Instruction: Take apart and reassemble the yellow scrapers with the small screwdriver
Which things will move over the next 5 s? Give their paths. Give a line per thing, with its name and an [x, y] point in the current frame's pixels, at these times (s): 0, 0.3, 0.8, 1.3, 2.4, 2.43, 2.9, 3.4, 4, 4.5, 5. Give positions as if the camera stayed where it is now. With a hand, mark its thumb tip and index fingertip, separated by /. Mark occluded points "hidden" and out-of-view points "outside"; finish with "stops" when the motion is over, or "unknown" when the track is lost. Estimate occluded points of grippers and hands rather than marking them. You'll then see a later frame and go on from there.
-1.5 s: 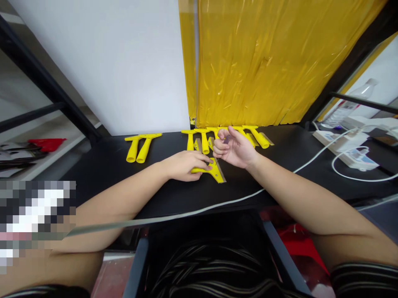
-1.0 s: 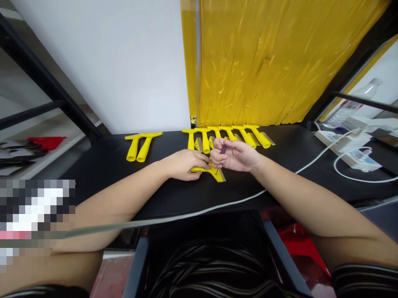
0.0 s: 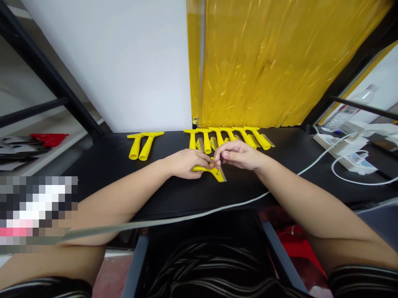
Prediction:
small screwdriver: [220, 162] [220, 161] [222, 162] [223, 155] [220, 161] [221, 160] [221, 157] [223, 155] [226, 153] [229, 148] [228, 152]
right hand: [223, 154]/[217, 158] [222, 145]/[223, 153] [223, 140]/[224, 155] [222, 140]/[219, 150] [222, 142]/[223, 154] [222, 142]/[223, 156] [221, 143]/[221, 151] [221, 138]/[223, 151] [219, 134]/[219, 152] [218, 153]/[222, 151] [218, 162]/[218, 153]

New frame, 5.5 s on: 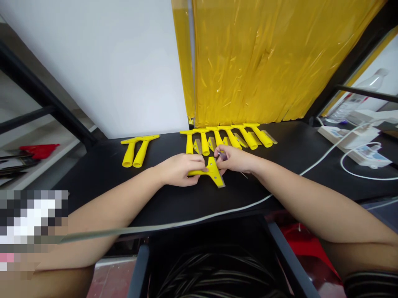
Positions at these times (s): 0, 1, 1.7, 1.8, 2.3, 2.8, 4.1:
small screwdriver: [236, 167] [232, 163] [222, 156] [221, 156] [220, 161] [222, 161] [222, 152]
yellow scraper: [208, 171] [209, 169] [210, 169] [210, 168] [210, 171] [194, 156] [200, 149]
left hand: [198, 176]/[205, 176] [199, 174]/[207, 173] [198, 173]/[208, 173] [198, 172]/[208, 172] [198, 174]/[206, 176] [186, 161]/[187, 160] [195, 159]/[197, 158]
right hand: [217, 169]/[216, 157] [209, 165]/[213, 155] [212, 162]/[211, 162] [212, 161]/[211, 162] [214, 164]/[212, 166] [216, 171]/[215, 169] [209, 162]/[209, 158]

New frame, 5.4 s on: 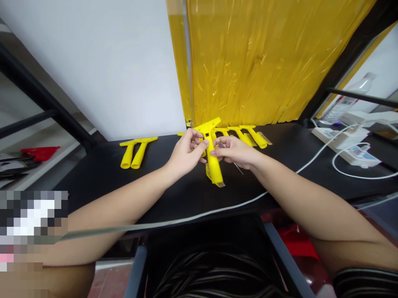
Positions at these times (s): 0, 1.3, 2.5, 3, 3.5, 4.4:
small screwdriver: [233, 161] [241, 154] stops
yellow scraper: [210, 144] [219, 139] [218, 141] stops
metal blade with yellow clamp plate: [217, 180] [171, 168] [176, 150] stops
left hand: [207, 145]/[202, 142] [168, 172]/[173, 175] [187, 181]/[190, 178] [176, 172]/[179, 175] [173, 148]/[176, 148] [171, 151]/[176, 147]
right hand: [208, 155]/[214, 147] [219, 147]/[223, 140] [218, 150]/[221, 142] [217, 151]/[220, 143] stops

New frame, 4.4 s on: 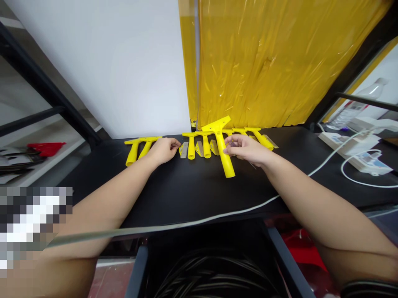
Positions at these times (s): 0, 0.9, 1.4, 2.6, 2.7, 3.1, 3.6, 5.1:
small screwdriver: [246, 157] [230, 162] hidden hidden hidden hidden hidden hidden
yellow scraper: [222, 145] [208, 148] [169, 144] [176, 144] [176, 145] [177, 141] [177, 142] [176, 145]
left hand: [175, 150]/[181, 147] [215, 169]/[209, 156] [173, 151]/[170, 144] [184, 148]/[181, 140] [188, 152]/[187, 140] [192, 159]/[196, 147] [194, 159]/[197, 147] [164, 137]/[165, 129]
right hand: [223, 154]/[224, 146] [208, 160]/[211, 152] [216, 157]/[212, 154] [215, 158]/[211, 155] [215, 158]/[211, 155] [216, 157]/[212, 155] [217, 157]/[213, 156] [220, 153]/[218, 152]

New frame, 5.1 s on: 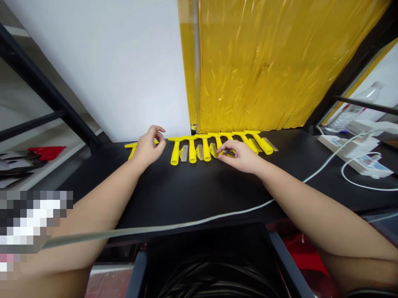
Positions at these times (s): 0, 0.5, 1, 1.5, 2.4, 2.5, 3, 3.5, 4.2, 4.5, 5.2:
small screwdriver: hidden hidden hidden hidden hidden hidden [236, 135] [226, 146] [222, 149] [221, 152] [217, 154]
yellow scraper: [149, 146] [145, 155] [145, 155] [145, 155] [142, 150] [141, 147] [202, 166] [211, 179] stops
left hand: [164, 140]/[165, 132] [153, 143]/[153, 141] [151, 146]/[151, 144] [154, 148]/[155, 146] [150, 150]/[146, 143] [151, 145]/[145, 138] [186, 173]/[196, 165] [196, 183]/[208, 178] stops
right hand: [220, 156]/[218, 155] [221, 156]/[219, 154] [221, 156]/[219, 155] [221, 156]/[219, 155] [221, 156]/[220, 155] [222, 156]/[220, 155] [230, 137]/[225, 137] [222, 145]/[223, 140] [217, 150]/[219, 143] [215, 154]/[220, 147] [217, 151]/[216, 145]

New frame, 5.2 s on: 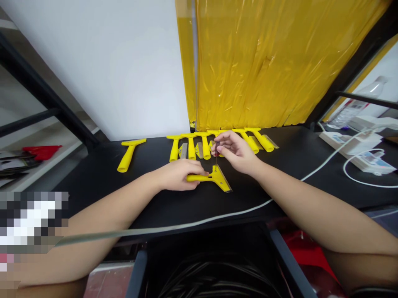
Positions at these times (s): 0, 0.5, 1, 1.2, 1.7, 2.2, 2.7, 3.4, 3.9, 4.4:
right hand: [216, 149]/[216, 142] [221, 140]/[220, 142] [221, 138]/[223, 144] [224, 134]/[220, 144] [223, 138]/[221, 149] [222, 135]/[224, 143] [222, 136]/[224, 146] [224, 135]/[223, 142] [223, 137]/[222, 144] [222, 140]/[221, 146]

